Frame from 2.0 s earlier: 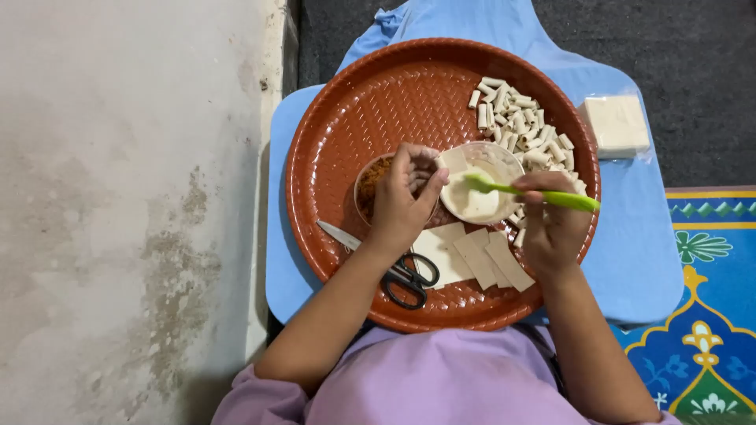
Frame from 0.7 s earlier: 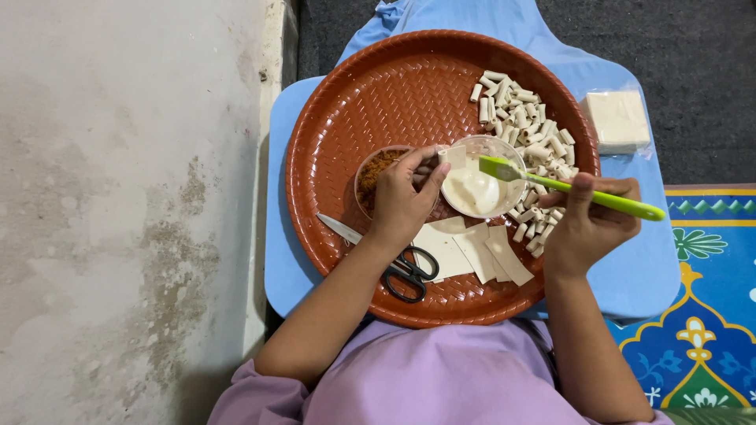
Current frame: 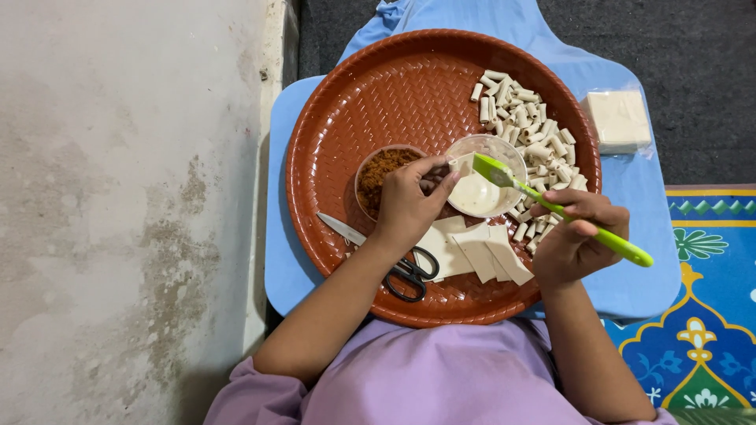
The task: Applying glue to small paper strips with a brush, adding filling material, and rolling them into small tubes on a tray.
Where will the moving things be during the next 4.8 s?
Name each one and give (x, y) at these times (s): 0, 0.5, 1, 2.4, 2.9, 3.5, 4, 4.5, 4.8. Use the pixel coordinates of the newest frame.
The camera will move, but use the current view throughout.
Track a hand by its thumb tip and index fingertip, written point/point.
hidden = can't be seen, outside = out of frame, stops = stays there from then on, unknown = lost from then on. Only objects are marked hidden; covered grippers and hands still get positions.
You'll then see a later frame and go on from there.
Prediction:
green silicone brush: (560, 209) (552, 212) (554, 210) (561, 206) (549, 206) (543, 211) (550, 210) (560, 210) (554, 205)
right hand: (585, 233)/(579, 211) (574, 228)/(561, 211) (576, 232)/(563, 211) (576, 228)/(584, 210) (566, 221)/(553, 206) (558, 218)/(550, 210) (567, 221)/(556, 208) (578, 229)/(580, 210) (570, 208)/(557, 203)

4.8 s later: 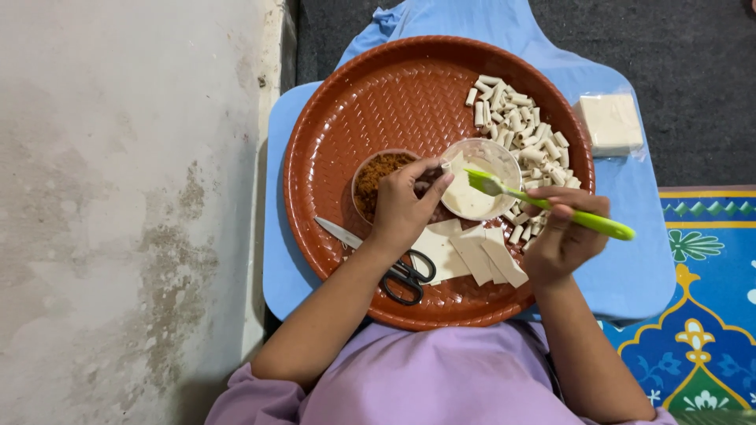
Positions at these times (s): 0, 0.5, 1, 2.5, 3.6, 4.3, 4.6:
green silicone brush: (548, 205) (556, 208) (541, 208) (530, 180) stops
small cream paper strip: (452, 163) (453, 162) (453, 163) (456, 167) (456, 184) stops
left hand: (450, 177)/(441, 166) (450, 176)/(441, 168) (449, 175)/(442, 165) (454, 182)/(446, 170) (454, 184)/(445, 184) stops
right hand: (564, 208)/(552, 203) (581, 214)/(561, 204) (557, 212)/(542, 206) (566, 167)/(628, 144) (473, 184)/(471, 191) (478, 184)/(474, 191) (478, 183)/(477, 194)

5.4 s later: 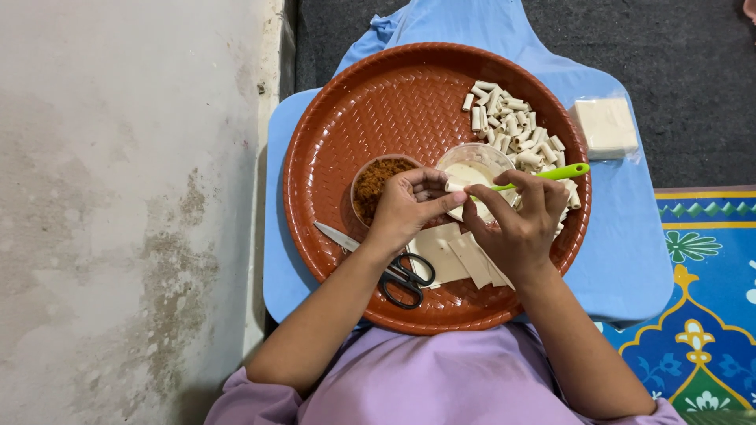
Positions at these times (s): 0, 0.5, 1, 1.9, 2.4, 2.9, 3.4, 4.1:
small cream paper strip: (457, 188) (456, 186) (457, 185) (463, 189) (462, 191) (462, 191) (593, 174) hidden
left hand: (461, 195)/(447, 184) (458, 192)/(447, 186) (458, 190)/(448, 185) (463, 192)/(454, 182) (465, 194)/(460, 187) (465, 193)/(458, 185) (447, 183)/(441, 157) (425, 174)/(419, 157)
right hand: (473, 188)/(474, 189) (474, 187)/(472, 189) (472, 185)/(472, 186) (468, 194)/(472, 188) (469, 193)/(474, 188) (471, 192)/(477, 185) (592, 179)/(605, 180) (616, 173)/(645, 154)

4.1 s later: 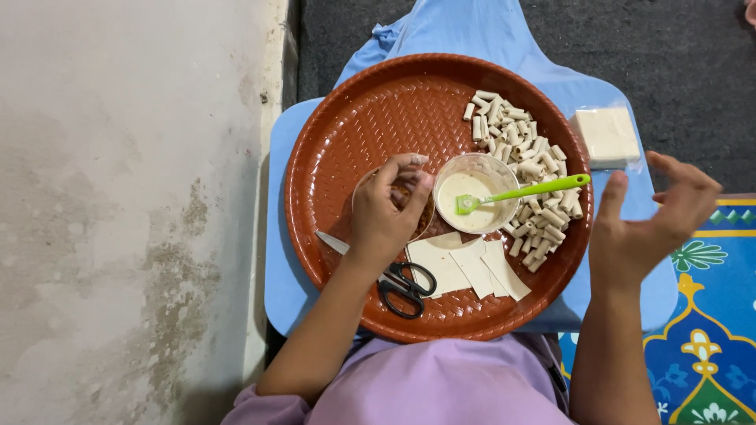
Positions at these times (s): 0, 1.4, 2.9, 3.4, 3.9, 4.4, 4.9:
small cream paper strip: (506, 273) (497, 258) (360, 163) (361, 167) stops
left hand: (428, 179)/(422, 161) (438, 223)/(434, 202) (375, 179)/(370, 174) (370, 180)/(367, 174) stops
right hand: (621, 175)/(650, 156) (510, 285)/(498, 273) (409, 193)/(411, 184) (409, 181)/(413, 180) (406, 183)/(410, 180) (414, 185)/(416, 178) (414, 197)/(421, 185)

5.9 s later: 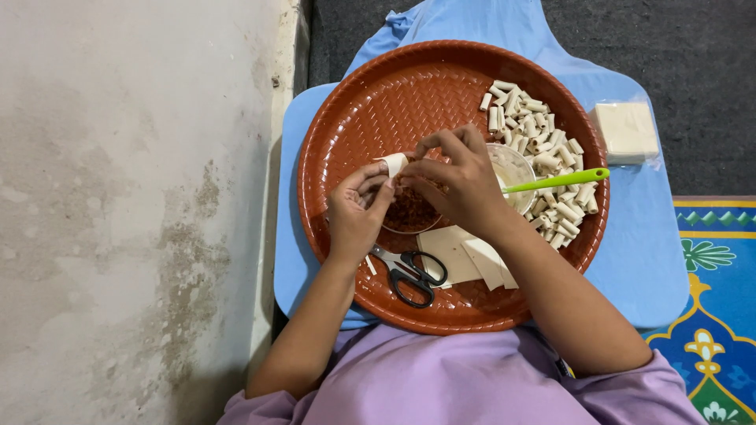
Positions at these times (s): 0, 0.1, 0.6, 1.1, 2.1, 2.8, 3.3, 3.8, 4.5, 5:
right hand: (408, 177)/(409, 171) (411, 175)/(410, 170) (412, 176)/(413, 172) (417, 178)/(416, 174) (425, 193)/(430, 185) (426, 179)/(425, 175) (429, 183)/(429, 176) (423, 176)/(433, 178) (420, 179)/(422, 173) (407, 175)/(408, 168)

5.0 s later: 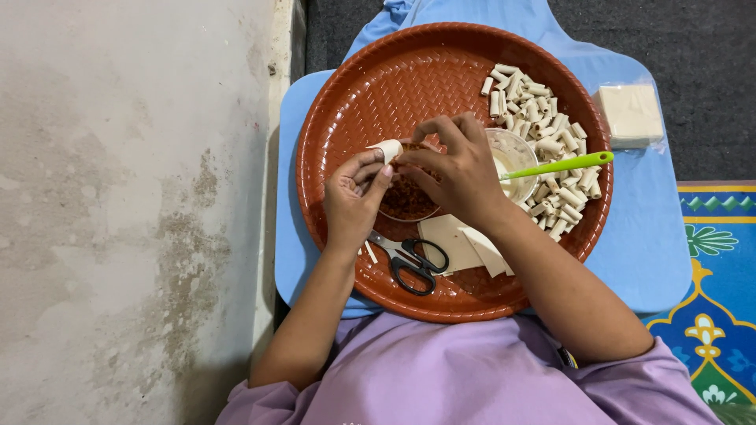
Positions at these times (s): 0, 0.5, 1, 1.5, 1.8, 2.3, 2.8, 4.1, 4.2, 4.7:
right hand: (404, 165)/(405, 158) (409, 160)/(410, 159) (404, 172)/(407, 162) (408, 165)/(410, 161) (406, 173)/(407, 166) (402, 172)/(408, 166) (409, 167)/(413, 166) (426, 174)/(426, 169) (430, 175)/(428, 169) (403, 169)/(407, 167)

